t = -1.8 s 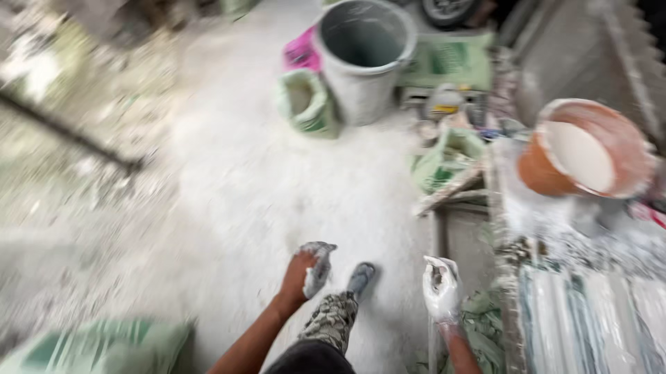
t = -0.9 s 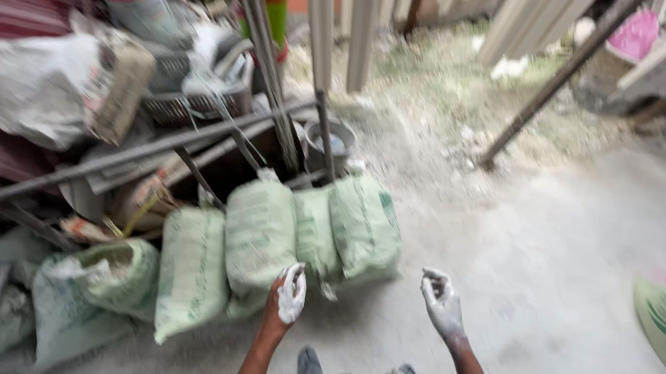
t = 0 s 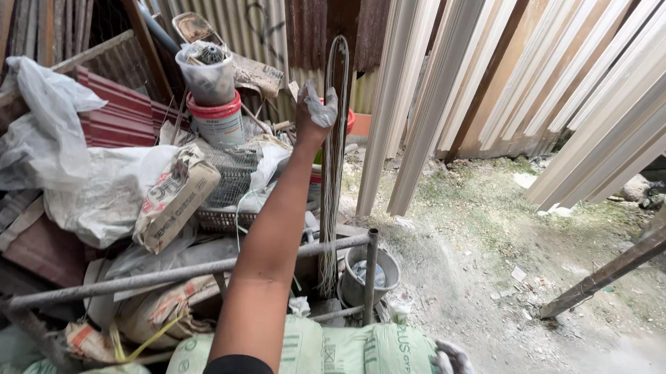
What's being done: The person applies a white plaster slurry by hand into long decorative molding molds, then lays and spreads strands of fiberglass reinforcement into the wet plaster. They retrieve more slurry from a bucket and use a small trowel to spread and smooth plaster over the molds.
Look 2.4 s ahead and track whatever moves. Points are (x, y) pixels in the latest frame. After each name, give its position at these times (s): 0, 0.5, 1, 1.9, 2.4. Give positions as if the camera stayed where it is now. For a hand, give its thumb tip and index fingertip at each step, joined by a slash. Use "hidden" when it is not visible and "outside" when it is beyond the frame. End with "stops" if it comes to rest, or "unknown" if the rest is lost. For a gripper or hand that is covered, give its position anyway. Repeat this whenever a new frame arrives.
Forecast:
long white fiberglass strand: hidden (327, 68) (311, 32) outside hidden
left hand: (333, 85)/(313, 74) (322, 83)/(318, 79) (309, 36)/(314, 44) outside unknown
right hand: (436, 338)/(436, 327) (438, 325)/(437, 317) (428, 320)/(429, 311) outside outside

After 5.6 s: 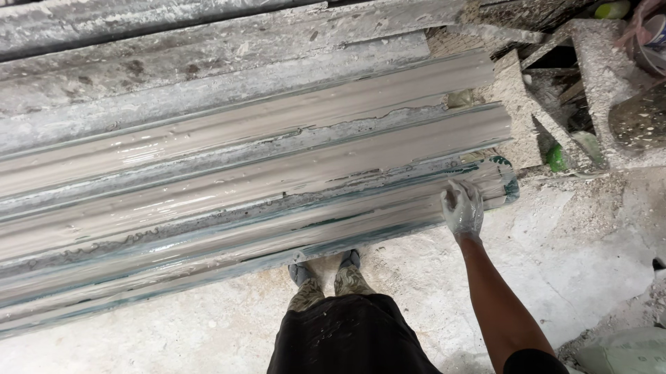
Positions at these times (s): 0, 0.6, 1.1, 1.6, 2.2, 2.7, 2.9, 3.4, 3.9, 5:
long white fiberglass strand: hidden hidden hidden (183, 266) (145, 268) (114, 276) (115, 276) (137, 272) (91, 278) (1, 297)
right hand: (444, 193)/(450, 180) (440, 195)/(445, 188) (413, 198)/(423, 191) (361, 203)/(369, 205) (254, 235)/(261, 231) (222, 248)/(231, 244) (223, 249)/(234, 244) (245, 241)/(252, 237) (147, 266)/(156, 258) (91, 272)/(110, 269)

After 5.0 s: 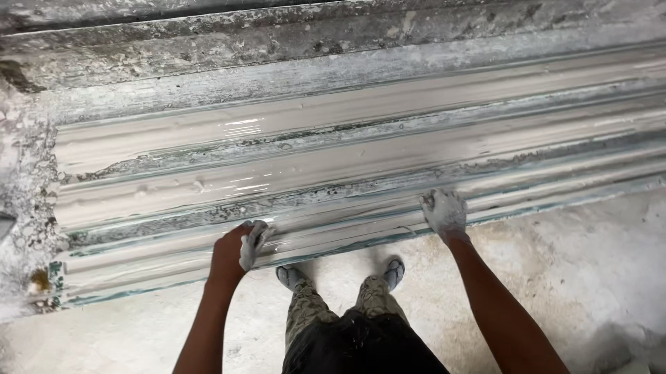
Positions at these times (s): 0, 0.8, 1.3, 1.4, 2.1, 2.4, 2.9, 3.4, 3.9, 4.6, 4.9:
long white fiberglass strand: (349, 216) (274, 233) (236, 238) (227, 239) (176, 247) (147, 250) hidden hidden hidden hidden hidden
left hand: (256, 236)/(261, 225) (149, 261)/(144, 256) (128, 267)/(127, 268) (118, 270)/(124, 266) (87, 270)/(100, 259) (76, 271)/(86, 256) (81, 270)/(89, 255) (77, 271)/(86, 255) (83, 266)/(79, 255) (303, 278)/(305, 250) (504, 287)/(509, 274)
right hand: (420, 199)/(430, 198) (380, 209)/(387, 206) (327, 218)/(338, 214) (313, 220)/(325, 217) (237, 236)/(245, 231) (194, 247)/(198, 240) (146, 257)/(136, 250) (128, 259)/(124, 253) (175, 239)/(172, 232) (407, 267)/(405, 253) (562, 339)/(562, 326)

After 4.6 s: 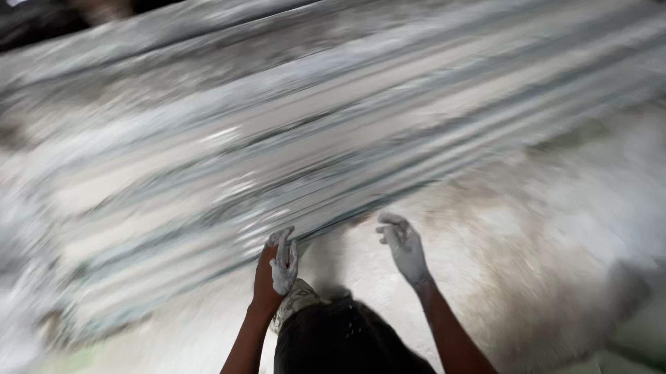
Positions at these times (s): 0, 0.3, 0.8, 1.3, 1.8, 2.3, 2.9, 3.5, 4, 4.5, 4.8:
left hand: (293, 255)/(290, 229) (477, 226)/(480, 215) outside outside outside outside outside outside outside outside outside
right hand: (389, 231)/(385, 220) (546, 266)/(544, 255) outside outside outside outside outside outside outside outside outside

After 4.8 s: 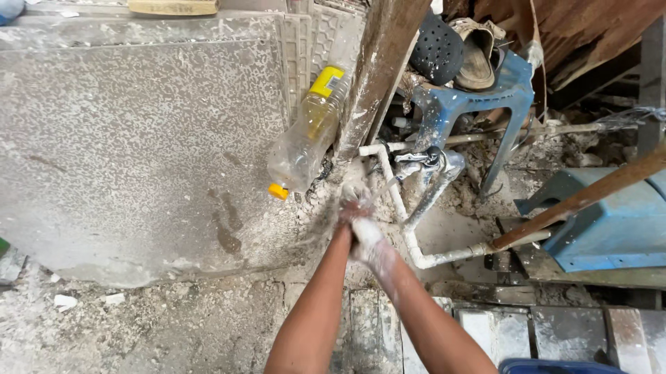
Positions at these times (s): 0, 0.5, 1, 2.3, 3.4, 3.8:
left hand: (359, 196)/(362, 195) (338, 232)/(335, 217) (371, 208)/(371, 219) (357, 188)/(342, 177) outside unknown
right hand: (343, 214)/(341, 214) (336, 200)/(329, 207) (360, 212)/(346, 219) (357, 204)/(347, 201) outside unknown

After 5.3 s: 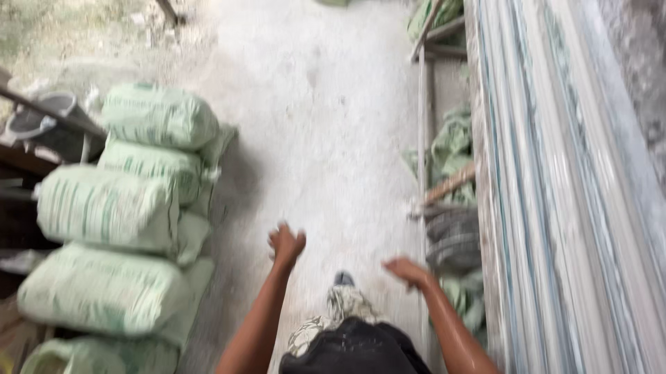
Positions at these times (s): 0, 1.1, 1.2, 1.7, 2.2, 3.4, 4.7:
left hand: (303, 230)/(282, 220) outside outside outside outside outside outside
right hand: (381, 256)/(380, 255) (398, 13)/(396, 23) outside/(401, 5) outside outside outside outside

